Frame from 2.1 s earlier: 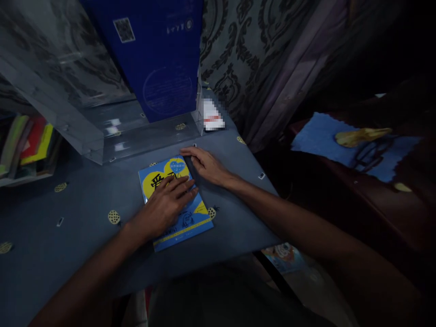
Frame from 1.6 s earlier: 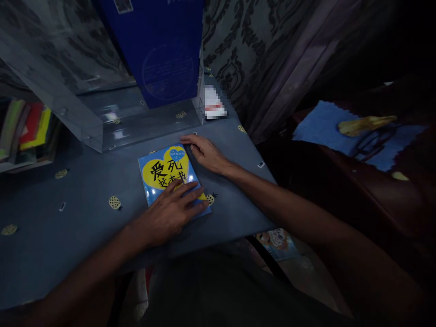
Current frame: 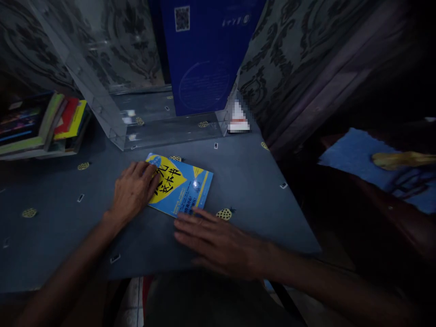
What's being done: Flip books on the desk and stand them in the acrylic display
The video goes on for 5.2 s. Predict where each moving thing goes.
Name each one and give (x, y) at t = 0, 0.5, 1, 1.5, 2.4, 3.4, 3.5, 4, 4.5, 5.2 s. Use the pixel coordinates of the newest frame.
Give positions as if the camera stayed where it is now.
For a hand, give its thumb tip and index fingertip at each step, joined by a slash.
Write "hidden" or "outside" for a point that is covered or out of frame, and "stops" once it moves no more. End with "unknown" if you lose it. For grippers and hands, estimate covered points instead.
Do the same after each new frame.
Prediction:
blue book with yellow heart: (177, 188) (178, 188) (179, 193) (175, 200) (174, 201) (175, 204) (177, 202) (179, 196) (182, 193) (186, 195)
left hand: (159, 175)/(156, 174) (162, 177)/(163, 169) (162, 176)/(166, 170) (161, 175)/(165, 166) (158, 164)/(162, 165) (166, 157)/(163, 163) (172, 154)/(169, 161) (187, 156)/(185, 155) (205, 206)/(199, 176) (193, 232)/(213, 216)
right hand: (193, 258)/(174, 234) (203, 239)/(186, 211) (211, 205)/(201, 183) (175, 193)/(166, 177) (186, 169)/(174, 157) (186, 162)/(178, 151) (188, 157)/(180, 148) (196, 140)/(186, 141) (198, 144)/(188, 144) (195, 148)/(186, 147)

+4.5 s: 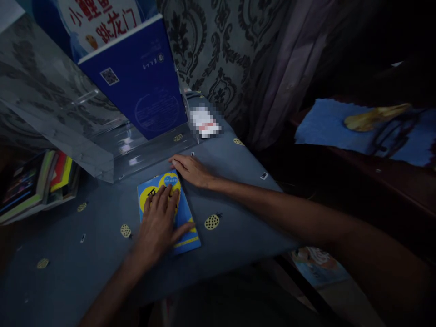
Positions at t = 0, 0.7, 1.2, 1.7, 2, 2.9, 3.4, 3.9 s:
blue book with yellow heart: (167, 212) (165, 215) (166, 215) (158, 219) (159, 217) (162, 224) (158, 226) (143, 200)
left hand: (192, 218)/(179, 190) (182, 248)/(190, 230) (189, 246)/(186, 225) (186, 243)/(165, 218) (176, 225)/(170, 216) (157, 211)/(145, 197) (157, 206)/(150, 204) (123, 191)/(119, 190)
right hand: (173, 161)/(165, 163) (171, 165)/(164, 166) (172, 164)/(165, 167) (168, 166)/(169, 177) (170, 173)/(174, 184) (169, 189)/(168, 183) (173, 200)/(165, 170) (159, 202)/(159, 194)

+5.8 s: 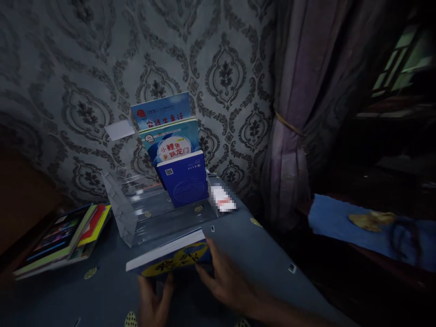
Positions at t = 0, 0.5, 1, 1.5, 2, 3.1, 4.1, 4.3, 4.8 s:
blue book with yellow heart: (170, 261) (187, 273) (191, 282) (193, 284) (192, 281) (194, 282) (186, 280) (187, 281) (184, 284)
left hand: (168, 271)/(150, 252) (161, 266)/(174, 257) (170, 288)/(183, 268) (174, 290)/(186, 269) (171, 286)/(186, 269) (166, 269)/(175, 254) (192, 278)/(196, 257) (178, 276)/(180, 255) (167, 280)/(172, 265)
right hand: (196, 265)/(193, 232) (203, 267)/(188, 257) (205, 279)/(186, 268) (208, 264)/(189, 257) (199, 266)/(190, 245) (227, 305)/(207, 279) (191, 276)/(180, 255) (190, 277)/(186, 251) (202, 283)/(196, 255)

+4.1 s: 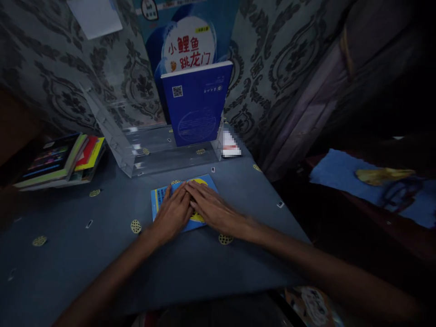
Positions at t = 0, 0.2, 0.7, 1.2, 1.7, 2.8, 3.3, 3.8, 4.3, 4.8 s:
blue book with yellow heart: (185, 204) (186, 206) (183, 207) (185, 204) (184, 205) (182, 211) (188, 207) (195, 203) (185, 181) (184, 190)
left hand: (191, 204)/(196, 190) (178, 202)/(180, 187) (169, 203)/(172, 194) (187, 230)/(188, 214) (186, 227)/(190, 215) (181, 185)/(171, 190) (183, 185)/(173, 188) (181, 179)/(175, 183) (164, 169)/(168, 171) (172, 185)/(169, 189)
right hand: (191, 202)/(182, 187) (190, 203)/(186, 184) (200, 207)/(196, 188) (207, 224)/(198, 205) (209, 213)/(200, 207) (214, 204)/(210, 183) (217, 187)/(228, 168) (216, 196)/(203, 190) (210, 185)/(198, 169) (207, 200)/(201, 184)

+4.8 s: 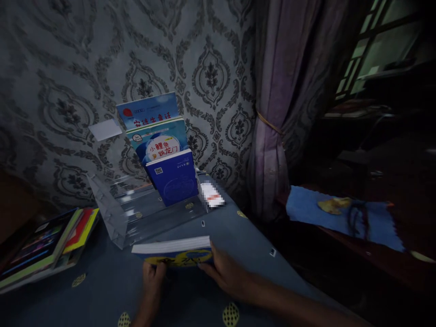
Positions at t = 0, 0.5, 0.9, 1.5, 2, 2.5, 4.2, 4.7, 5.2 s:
blue book with yellow heart: (174, 255) (178, 258) (183, 258) (189, 256) (193, 251) (193, 258) (172, 161) (175, 168) (174, 171)
left hand: (163, 251)/(160, 257) (168, 257)/(166, 253) (170, 261)/(171, 254) (171, 264)/(169, 255) (173, 261)/(171, 252) (168, 276)/(170, 249) (154, 179)/(151, 173) (161, 184)/(157, 176) (163, 187)/(156, 181)
right hand: (197, 264)/(190, 244) (200, 264)/(193, 249) (198, 265)/(191, 248) (201, 261)/(196, 243) (208, 260)/(207, 248) (209, 263)/(201, 249) (184, 172)/(185, 162) (186, 174)/(186, 166) (188, 175)/(188, 173)

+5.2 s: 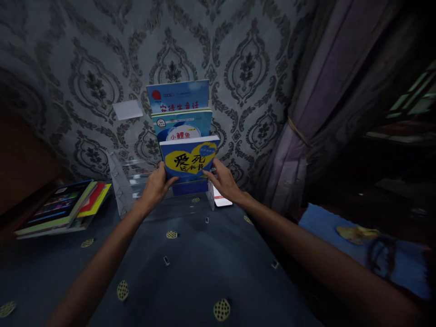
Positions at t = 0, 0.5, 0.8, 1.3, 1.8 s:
right hand: (203, 170)/(203, 168) (203, 172)/(203, 164) (208, 174)/(205, 166) (207, 165)/(206, 153) (208, 164)/(205, 155)

